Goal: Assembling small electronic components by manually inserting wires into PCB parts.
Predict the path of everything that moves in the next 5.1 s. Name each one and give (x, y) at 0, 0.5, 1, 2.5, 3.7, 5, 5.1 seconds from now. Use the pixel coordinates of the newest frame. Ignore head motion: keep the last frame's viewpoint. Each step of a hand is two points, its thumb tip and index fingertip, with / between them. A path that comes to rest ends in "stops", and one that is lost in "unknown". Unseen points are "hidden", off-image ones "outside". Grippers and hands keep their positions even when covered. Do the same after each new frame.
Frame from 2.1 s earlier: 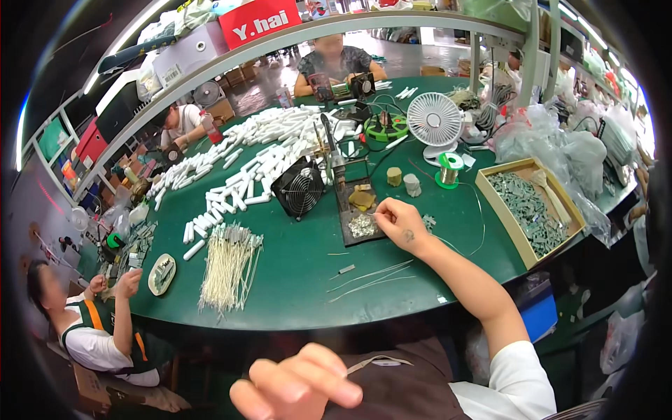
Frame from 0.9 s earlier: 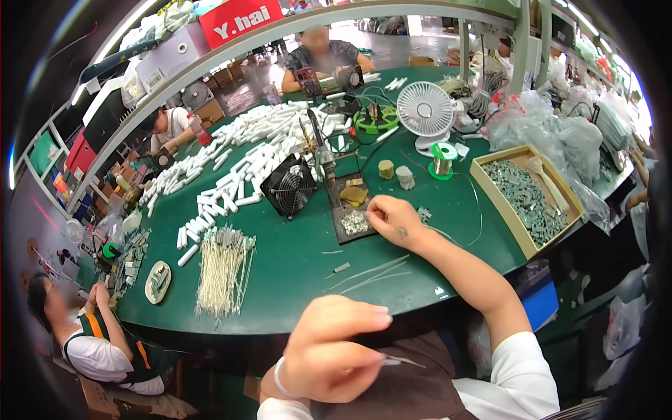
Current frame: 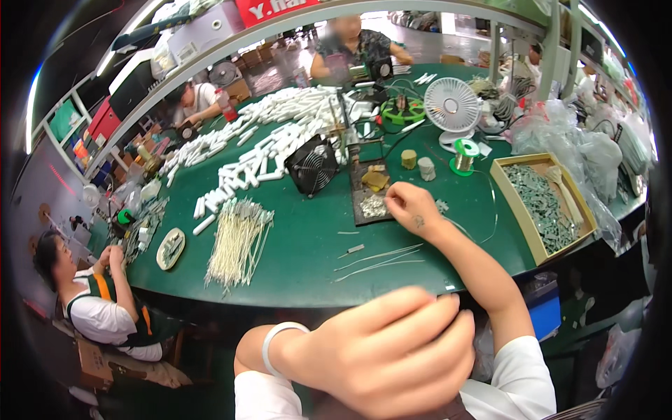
small green circuit board: (355, 249) (355, 249) hidden (359, 248) (364, 223) (351, 245) (349, 252)
long white wire: (378, 255) (378, 255) (378, 255) (378, 255) (378, 255) (369, 242) (368, 247)
left hand: (446, 346)/(462, 342) (399, 376)/(379, 285) (329, 341)/(338, 265) (352, 251)/(350, 245) (359, 227)/(360, 228) (345, 251)/(341, 252) (342, 257)/(338, 257)
right hand: (390, 199)/(393, 197) (393, 200)/(397, 198) (390, 201)/(394, 201) (383, 244)/(383, 241) (384, 215)/(390, 220) (393, 224)/(397, 225) (392, 225)/(396, 225)

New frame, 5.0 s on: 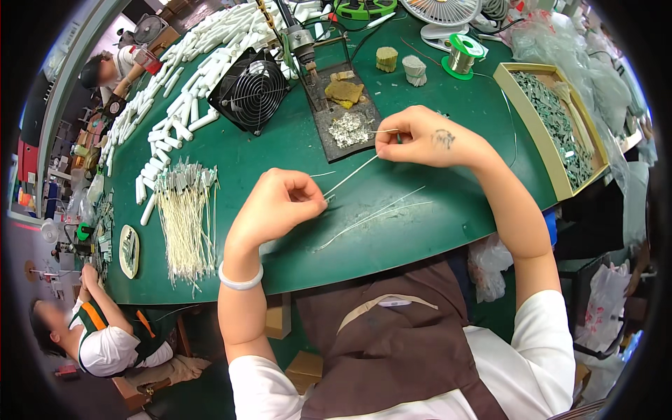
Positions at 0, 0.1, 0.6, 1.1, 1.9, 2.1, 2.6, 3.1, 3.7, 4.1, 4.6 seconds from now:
small green circuit board: (329, 198) (329, 209) (347, 177) (344, 171) (346, 168) stops
long white wire: (350, 175) (349, 183) (306, 222) (312, 209) hidden hidden hidden hidden hidden hidden hidden
left hand: (322, 204)/(317, 205) (320, 212)/(314, 212) (340, 184)/(339, 185) (335, 176)/(336, 181) (342, 172)/(345, 168) (343, 171)/(346, 171) (339, 165)/(342, 168) stops
right hand: (384, 156)/(389, 154) (383, 156)/(387, 155) (373, 162)/(364, 154) (367, 170)/(358, 159) (357, 168)/(361, 161) (355, 169)/(358, 162) (354, 166)/(357, 159) (355, 169)/(352, 160) (350, 160)/(354, 162) stops

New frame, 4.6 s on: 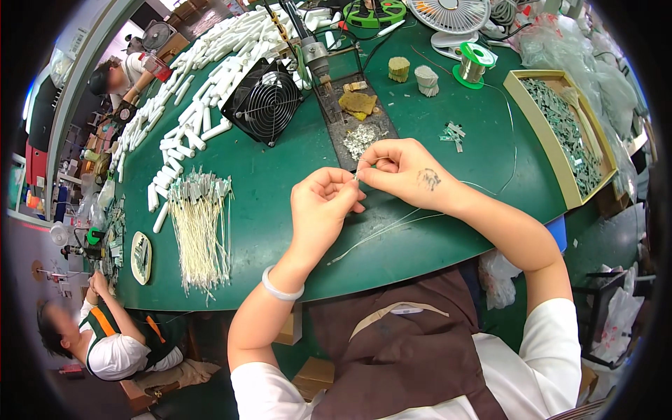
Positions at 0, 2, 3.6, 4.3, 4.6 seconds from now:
small green circuit board: (356, 177) hidden hidden (332, 122) (324, 132)
long white wire: hidden hidden hidden (304, 221) (285, 224)
right hand: (365, 174)/(368, 176) (362, 126)/(368, 124) (362, 123)/(366, 122) (363, 127)/(367, 124) (355, 185)/(354, 179)

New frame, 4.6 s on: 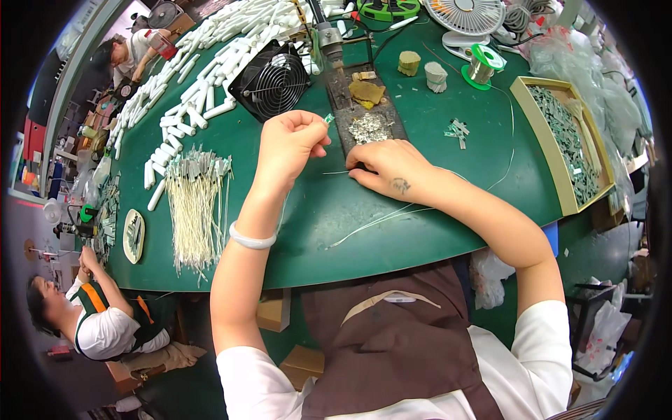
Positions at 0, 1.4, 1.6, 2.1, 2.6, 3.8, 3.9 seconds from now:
small green circuit board: (330, 119) (355, 160) (354, 158) (353, 150) (351, 119) (344, 115) (343, 114)
short thin wire: (336, 172) (358, 151) (360, 149) (354, 142) (357, 116) (351, 110) (351, 109)
left hand: (323, 126)/(326, 128) (352, 165)/(351, 164) (351, 164)/(349, 164) (351, 153)/(351, 156) (345, 120)/(347, 123) (339, 117)/(340, 118) (338, 118)/(339, 118)
right hand: (356, 174)/(356, 168) (364, 157)/(367, 148) (364, 147)/(368, 146) (357, 147)/(361, 150) (367, 119)/(374, 117) (370, 107)/(376, 108) (371, 107)/(376, 108)

